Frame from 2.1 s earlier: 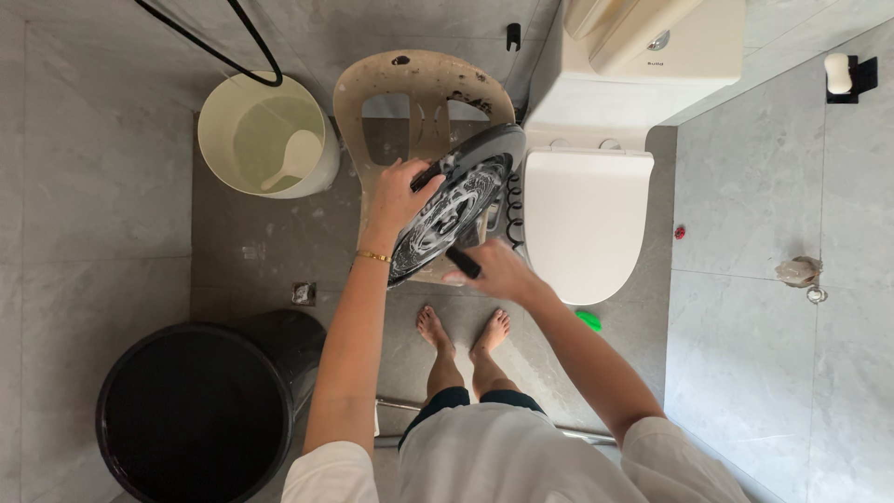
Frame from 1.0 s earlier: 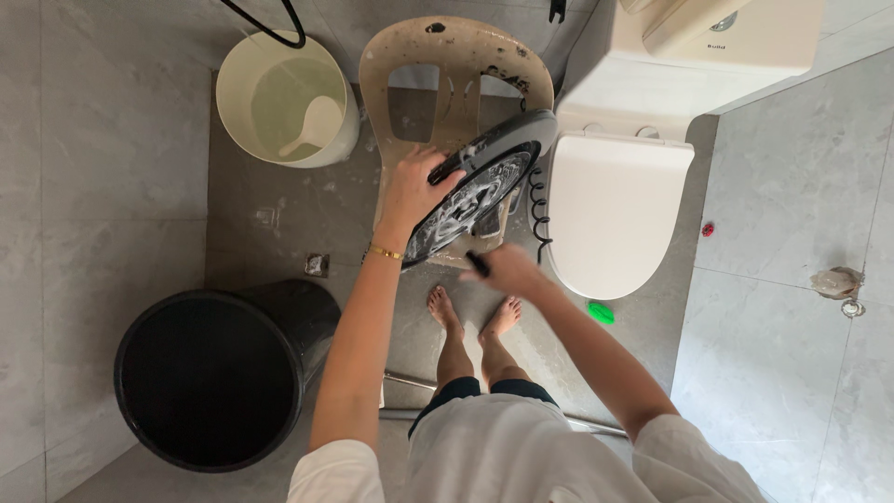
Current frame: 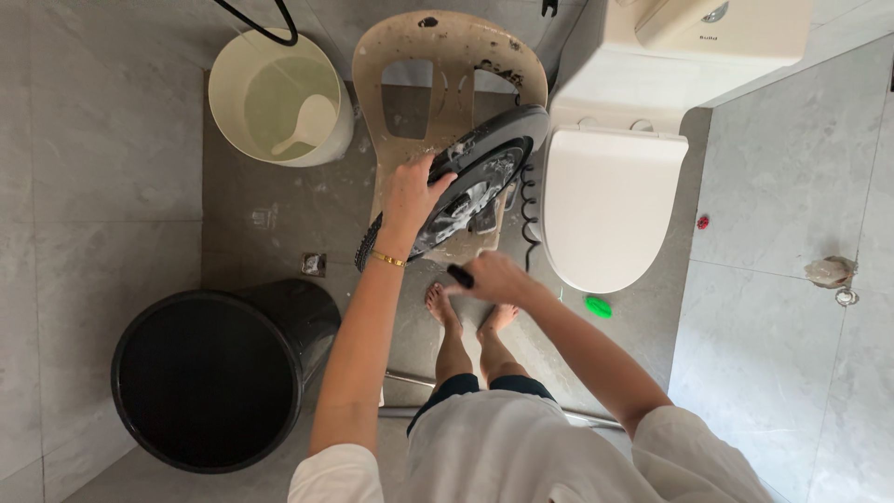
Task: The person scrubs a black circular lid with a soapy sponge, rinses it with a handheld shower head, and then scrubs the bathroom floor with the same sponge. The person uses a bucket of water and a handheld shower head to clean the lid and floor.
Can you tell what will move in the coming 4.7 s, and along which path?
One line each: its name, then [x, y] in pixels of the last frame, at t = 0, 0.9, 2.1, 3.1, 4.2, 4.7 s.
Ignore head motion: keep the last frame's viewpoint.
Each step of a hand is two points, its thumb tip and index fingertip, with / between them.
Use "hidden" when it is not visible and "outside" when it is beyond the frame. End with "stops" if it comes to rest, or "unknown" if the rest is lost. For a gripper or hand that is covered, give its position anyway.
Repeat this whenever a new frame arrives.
black handheld sprayer with coiled hose: [464, 278] [551, 198] [525, 204] [500, 234] [451, 302] [550, 193]
right hand: [449, 291]/[480, 285] [523, 196]/[536, 207] [503, 209]/[533, 220] [475, 246]/[491, 239] [446, 322]/[470, 304] [524, 195]/[539, 201]

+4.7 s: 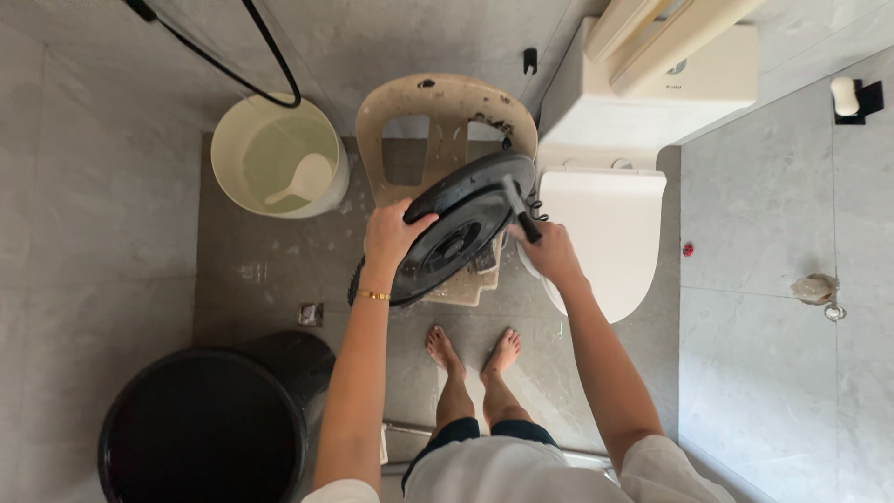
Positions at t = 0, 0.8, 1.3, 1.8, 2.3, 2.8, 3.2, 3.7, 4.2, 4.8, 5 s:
black round lid: [447, 231] [448, 217] [445, 175] [446, 167] [449, 171] [451, 168] [449, 178] [327, 257] [302, 287] [306, 281] [311, 277]
black handheld sprayer with coiled hose: [531, 229] [544, 198] [539, 43] [536, 40] [534, 38] [533, 37] [528, 25] stops
soapy sponge: [482, 260] [482, 260] [482, 260] [482, 260] [482, 260] [482, 260] [482, 260] [482, 260] [441, 240] [403, 232] [306, 275]
left hand: [437, 215]/[413, 209] [437, 202]/[422, 191] [413, 184]/[405, 175] [406, 186]/[403, 182] [404, 193]/[401, 188] [411, 194]/[408, 184] [406, 210]/[406, 200] [295, 300]/[291, 308] [265, 333]/[270, 340] [271, 315]/[263, 304] [279, 320]/[269, 304]
right hand: [507, 232]/[521, 236] [514, 200]/[533, 213] [532, 42]/[529, 55] [546, 36]/[535, 47] [545, 29]/[530, 46] [542, 27]/[528, 46] [540, 83]/[548, 72] [464, 250]/[486, 228] [436, 242]/[440, 229] [398, 222]/[402, 221] [316, 281]/[315, 268]

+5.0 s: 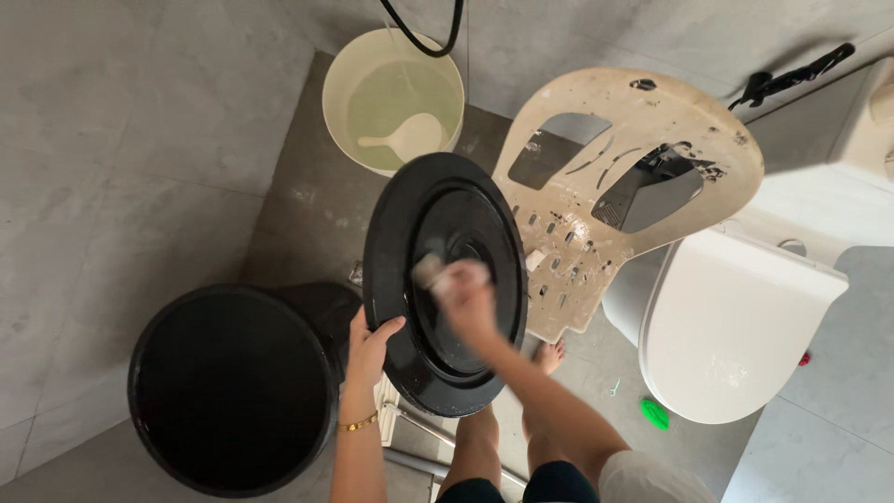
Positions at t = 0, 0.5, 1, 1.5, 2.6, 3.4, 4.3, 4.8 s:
black round lid: [447, 284] [442, 283] [465, 275] [465, 280] [493, 269] [485, 276] [461, 286] [482, 285]
soapy sponge: [432, 272] [418, 272] [410, 250] [464, 174] [432, 260] [442, 326] [534, 347] [598, 211]
left hand: [402, 320]/[394, 297] [397, 328]/[396, 305] [407, 338]/[412, 321] [415, 348]/[412, 322] [418, 333]/[419, 299] [418, 314]/[424, 303] [381, 367]/[374, 325] [394, 363]/[404, 332]
right hand: [446, 287]/[449, 272] [428, 279]/[425, 251] [416, 270]/[402, 241] [461, 215]/[459, 177] [430, 284]/[403, 266] [421, 356]/[423, 330] [531, 341]/[545, 333] [603, 210]/[593, 194]

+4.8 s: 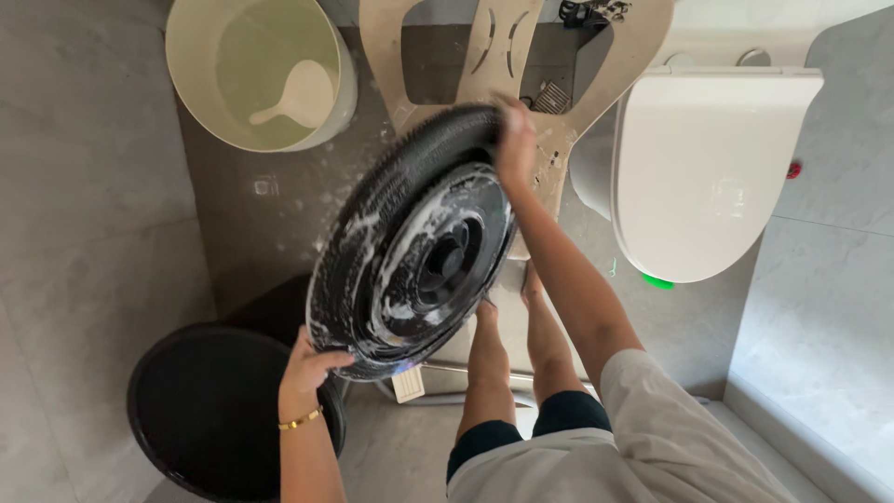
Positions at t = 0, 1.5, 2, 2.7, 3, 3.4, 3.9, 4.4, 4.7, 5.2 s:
black round lid: [415, 243] [467, 234] [439, 239] [433, 226] [430, 228] [427, 229] [408, 233] [417, 229] stops
soapy sponge: [506, 115] [425, 336] [426, 238] [446, 212] [397, 258] [415, 215] [468, 283] [430, 286] [507, 201] [465, 217]
left hand: [351, 358]/[350, 324] [385, 341]/[386, 310] [373, 343]/[374, 312] [368, 323]/[365, 294] [366, 318]/[361, 289] [364, 319]/[354, 290] [352, 318]/[342, 291] [357, 305]/[344, 276] [347, 320]/[335, 289] [349, 321]/[336, 293]
right hand: [511, 111]/[499, 94] [436, 319]/[426, 324] [440, 245]/[449, 230] [444, 222]/[439, 221] [408, 251]/[413, 253] [424, 221]/[422, 215] [467, 284]/[470, 274] [432, 299]/[432, 292] [497, 202]/[503, 196] [463, 233]/[458, 225]

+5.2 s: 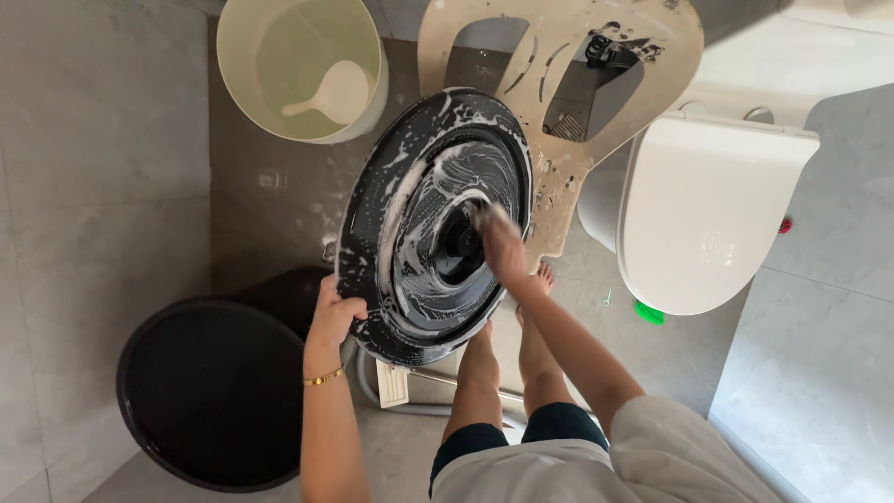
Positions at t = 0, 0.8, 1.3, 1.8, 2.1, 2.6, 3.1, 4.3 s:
black round lid: [436, 228] [432, 232] [427, 233] [419, 240] [416, 240] [406, 251] [476, 243] [580, 167]
black handheld sprayer with coiled hose: hidden hidden hidden hidden hidden hidden outside [650, 189]
soapy sponge: [487, 217] [490, 224] [454, 244] [463, 235] [440, 217] [543, 184] hidden hidden
left hand: [360, 303]/[351, 274] [367, 309]/[369, 288] [365, 300]/[368, 278] [363, 302]/[362, 285] [358, 304]/[353, 289] [340, 327]/[329, 294] [419, 287]/[426, 260] [564, 113]/[533, 86]
right hand: [484, 232]/[480, 223] [484, 237]/[478, 231] [463, 247]/[452, 247] [444, 256]/[464, 229] [437, 244]/[433, 224] [531, 202]/[540, 182] [705, 101]/[710, 91] [644, 226]/[642, 184]

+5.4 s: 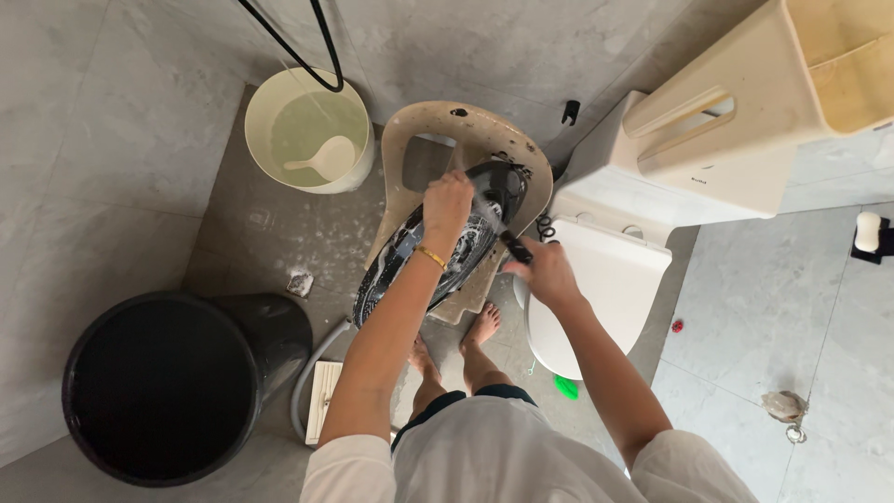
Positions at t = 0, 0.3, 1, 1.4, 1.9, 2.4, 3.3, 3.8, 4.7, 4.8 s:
black round lid: [441, 245] [444, 252] [428, 257] [423, 258] [421, 257] stops
black handheld sprayer with coiled hose: [518, 250] [518, 250] [460, 287] [473, 254] [464, 283] [481, 229] [456, 288] [467, 276] [454, 280] [437, 297]
left hand: [460, 186]/[452, 179] [477, 202]/[456, 199] [426, 241]/[406, 218] [419, 240]/[397, 233] [411, 237]/[384, 231] [408, 237]/[385, 232] [395, 239]/[371, 231] [397, 237]/[374, 229] stops
right hand: [504, 266]/[518, 244] [508, 265]/[514, 251] [451, 292]/[453, 281] [460, 259]/[468, 253] [449, 286]/[461, 275] [467, 235]/[481, 235] [444, 290]/[460, 282] [453, 281]/[470, 275] [440, 286]/[449, 277] [424, 304]/[433, 291]

